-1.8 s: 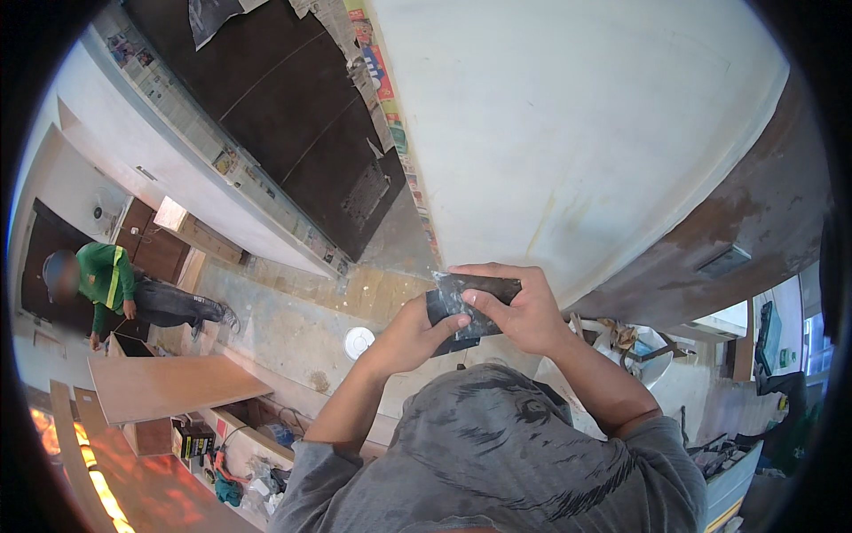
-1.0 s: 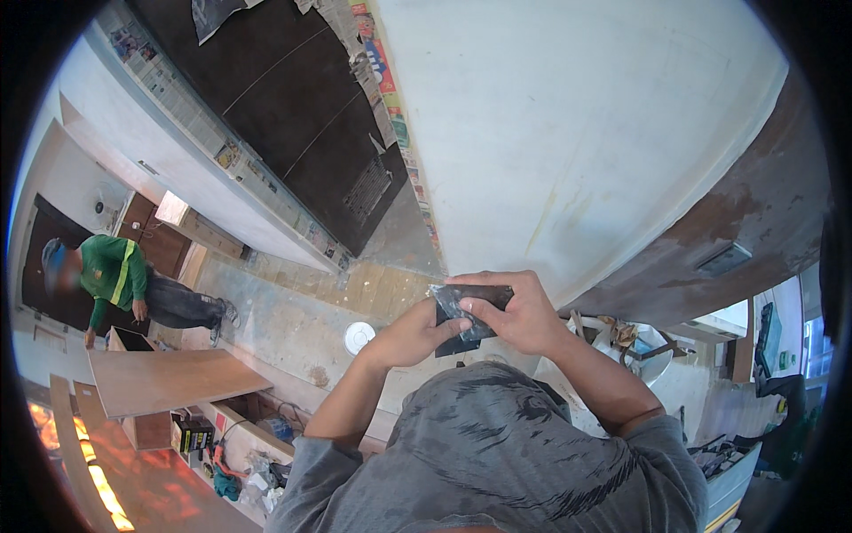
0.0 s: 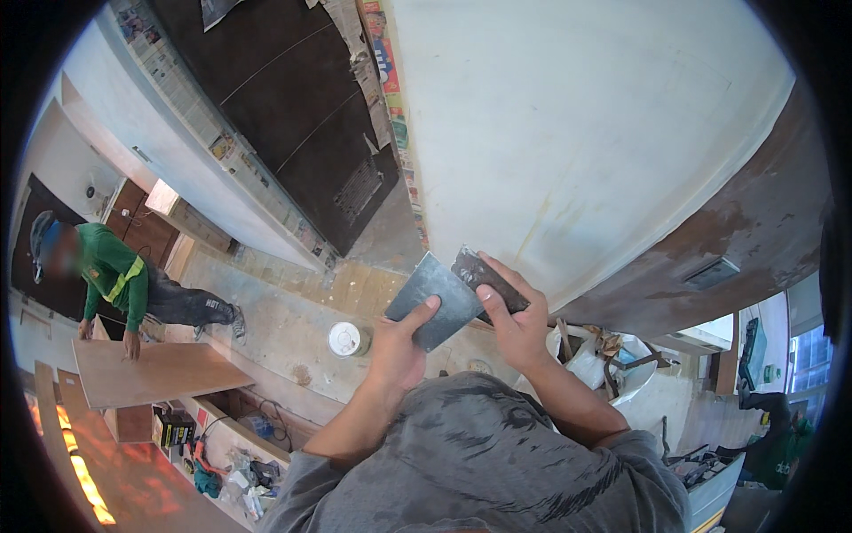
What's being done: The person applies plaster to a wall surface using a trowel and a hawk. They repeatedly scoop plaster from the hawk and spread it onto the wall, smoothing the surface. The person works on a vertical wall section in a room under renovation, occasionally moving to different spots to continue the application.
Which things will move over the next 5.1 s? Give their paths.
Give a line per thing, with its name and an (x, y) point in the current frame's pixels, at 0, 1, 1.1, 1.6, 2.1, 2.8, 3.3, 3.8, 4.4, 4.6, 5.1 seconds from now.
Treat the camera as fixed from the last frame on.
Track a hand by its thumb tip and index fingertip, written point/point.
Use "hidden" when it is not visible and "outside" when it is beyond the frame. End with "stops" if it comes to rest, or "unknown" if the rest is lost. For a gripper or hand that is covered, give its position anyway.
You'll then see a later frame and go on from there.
blue-grey steel scraper blade: (434, 302) (432, 305) (433, 305) (442, 298) (447, 297) (433, 291) (441, 294) (443, 303) (449, 309) (450, 301) (481, 309)
dark plaster-stained steel scraper blade: (487, 282) (486, 299) (487, 295) (492, 302) (483, 280) (519, 253) (498, 276) (498, 291) (494, 302) (506, 289) (508, 288)
left hand: (432, 297)/(431, 282) (437, 295)/(443, 290) (436, 293)/(444, 290) (448, 291)/(453, 287) (454, 289)/(460, 292) (429, 284)/(429, 276) (437, 283)/(443, 278) (437, 291)/(446, 287) (447, 298)/(452, 298) (446, 289)/(456, 288) (481, 301)/(483, 291)
right hand: (484, 287)/(482, 257) (473, 303)/(469, 273) (474, 302)/(471, 272) (479, 304)/(475, 272) (479, 299)/(476, 268) (527, 260)/(530, 251) (484, 293)/(489, 272) (485, 297)/(484, 284) (484, 314)/(479, 299) (491, 296)/(491, 275) (505, 307)/(504, 295)

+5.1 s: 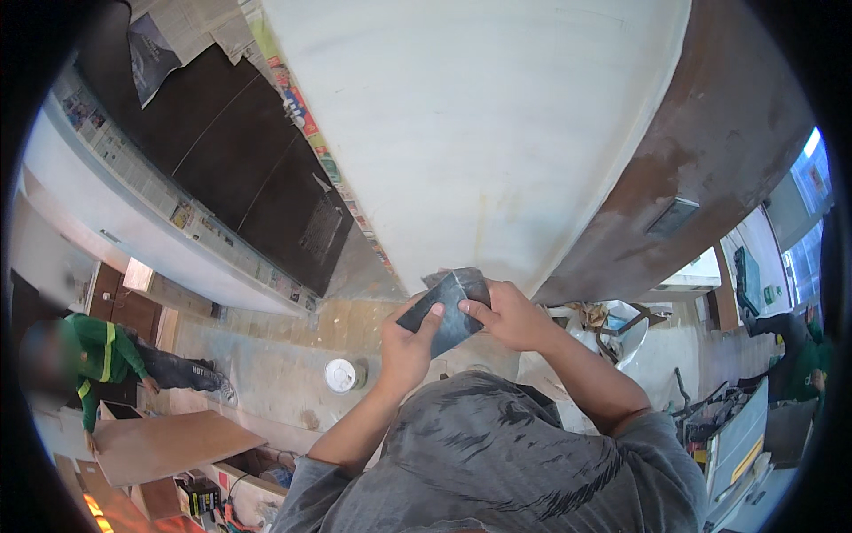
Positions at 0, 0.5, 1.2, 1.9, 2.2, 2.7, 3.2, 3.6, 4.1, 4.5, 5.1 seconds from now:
blue-grey steel scraper blade: (441, 313) (389, 319) (485, 300) (454, 339) (356, 416) hidden hidden outside outside outside outside
dark plaster-stained steel scraper blade: (463, 288) (482, 289) (523, 317) (481, 286) (422, 328) (391, 379) (327, 474) (286, 493) (259, 492) (286, 531) (302, 527)
left hand: (438, 306)/(440, 297) (390, 306)/(386, 300) (466, 295)/(487, 294) (441, 327)/(460, 321) (333, 410)/(349, 402) unknown
right hand: (464, 306)/(462, 295) (481, 305)/(484, 280) (524, 341)/(514, 309) (475, 280)/(462, 276) (421, 332)/(404, 319) (398, 376)/(377, 368) (326, 470)/(305, 461) (277, 485)/(269, 484) (247, 496)/(255, 503) outside outside

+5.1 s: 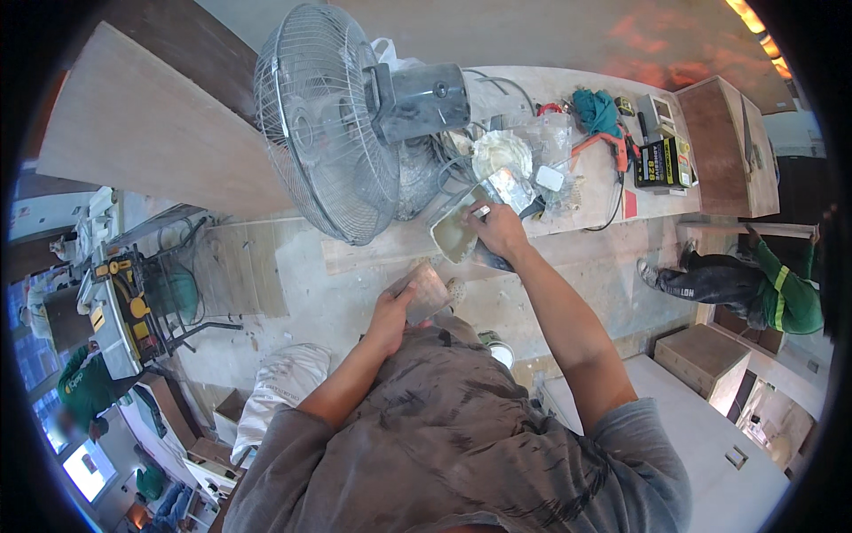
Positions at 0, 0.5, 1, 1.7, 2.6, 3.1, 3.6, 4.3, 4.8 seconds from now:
blue-grey steel scraper blade: (421, 290) (434, 254) (455, 243) (450, 251) (524, 301) (577, 456) (562, 528) (633, 482) (633, 471)
dark plaster-stained steel scraper blade: (493, 256) (530, 278) (570, 321) (520, 273) (560, 331) (583, 462) (545, 499) (514, 524) (519, 515)
long flat putty-coated stirring stick: (478, 212) (509, 223) (538, 247) (506, 217) (553, 255) hidden hidden hidden hidden
left hand: (414, 283)/(420, 281) (431, 246)/(431, 238) (441, 225)/(448, 227) (433, 232)/(441, 237) (534, 274)/(527, 284) (606, 443)/(596, 443) (588, 523)/(578, 520) (651, 481)/(636, 480) (644, 473)/(633, 476)
right hand: (469, 217)/(474, 212) (525, 217)/(527, 226) (586, 240)/(571, 251) (525, 212)/(526, 223) (556, 347)/(570, 313) (553, 464)/(575, 473) (546, 515)/(564, 525) (516, 521)/(510, 529) (520, 509)/(509, 520)

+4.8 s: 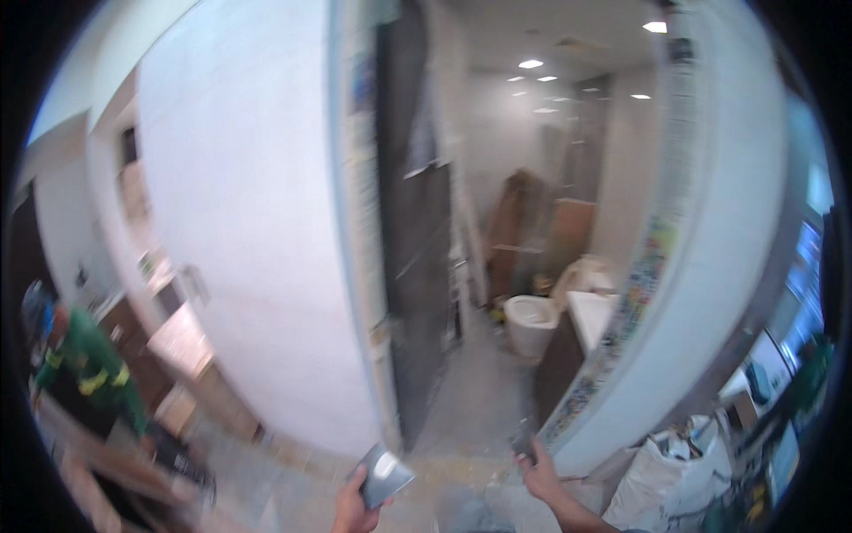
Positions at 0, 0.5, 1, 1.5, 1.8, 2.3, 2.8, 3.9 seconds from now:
blue-grey steel scraper blade: (381, 476) (412, 444) (484, 360) (533, 189) (543, 159) (536, 165) (470, 248) (424, 301)
dark plaster-stained steel scraper blade: (523, 442) (549, 443) (602, 353) (607, 172) (606, 149) (586, 159) outside outside
left hand: (364, 465)/(378, 458) (395, 434)/(408, 429) (474, 344)/(484, 343) (520, 166)/(526, 179) (536, 135)/(543, 152) (528, 138)/(533, 156) (454, 227)/(464, 232) (408, 289)/(415, 290)
right hand: (523, 457)/(534, 435) (547, 455)/(555, 433) (609, 357)/(612, 335) (630, 195)/(613, 173) (619, 172)/(598, 162) (602, 180)/(580, 173) outside outside

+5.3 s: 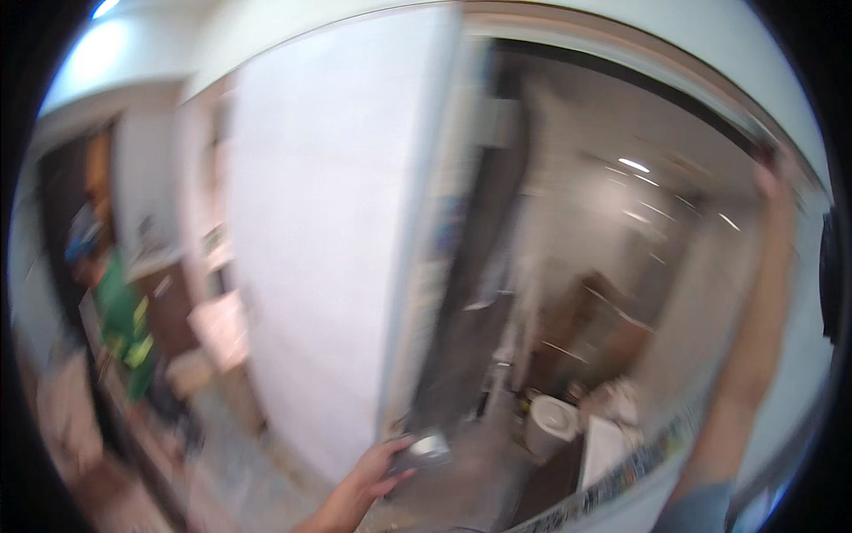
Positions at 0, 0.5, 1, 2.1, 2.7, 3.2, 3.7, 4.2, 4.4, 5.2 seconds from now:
blue-grey steel scraper blade: (423, 449) (406, 451) (439, 455) (423, 437) (426, 440) (425, 443) (427, 445) (462, 419) (452, 415) (474, 411)
dark plaster-stained steel scraper blade: (764, 149) (768, 150) (771, 151) (746, 104) (752, 137) (751, 119) (774, 208) (527, 420) (498, 428) (534, 430)
left hand: (404, 439)/(413, 440) (395, 439)/(406, 440) (418, 441)/(428, 444) (413, 426)/(417, 428) (415, 429)/(419, 430) (412, 433)/(414, 436) (411, 430)/(418, 429) (443, 402)/(464, 397) (430, 398)/(452, 394) (476, 389)/(486, 392)

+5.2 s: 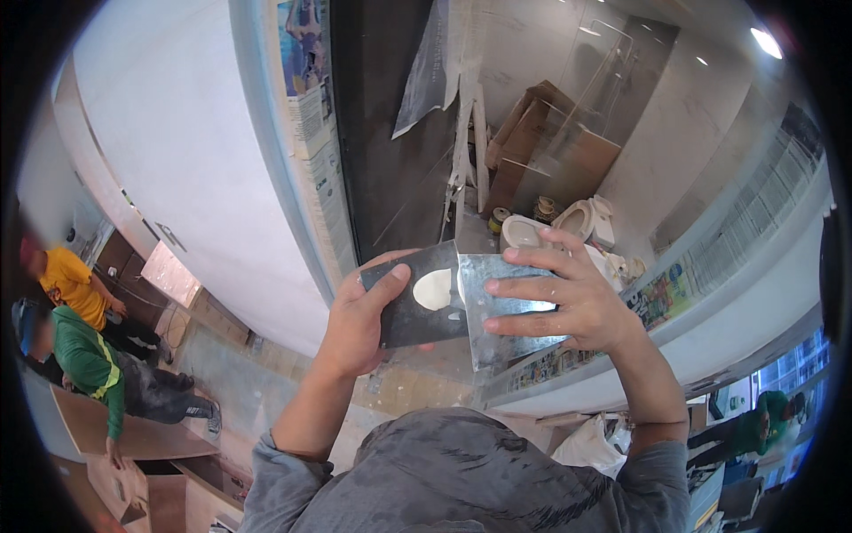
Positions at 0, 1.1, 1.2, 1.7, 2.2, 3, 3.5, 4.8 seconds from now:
blue-grey steel scraper blade: (415, 294) (398, 305) (397, 305) (396, 311) (391, 312) (386, 320) (428, 283) (502, 250)
dark plaster-stained steel scraper blade: (510, 306) hidden hidden hidden hidden hidden hidden (620, 242)
left hand: (406, 264)/(429, 258) (378, 297)/(391, 293) (375, 297)/(388, 295) (376, 301)/(388, 296) (369, 303)/(383, 298) (364, 312)/(378, 306) (404, 265)/(427, 249) (489, 211)/(512, 211)

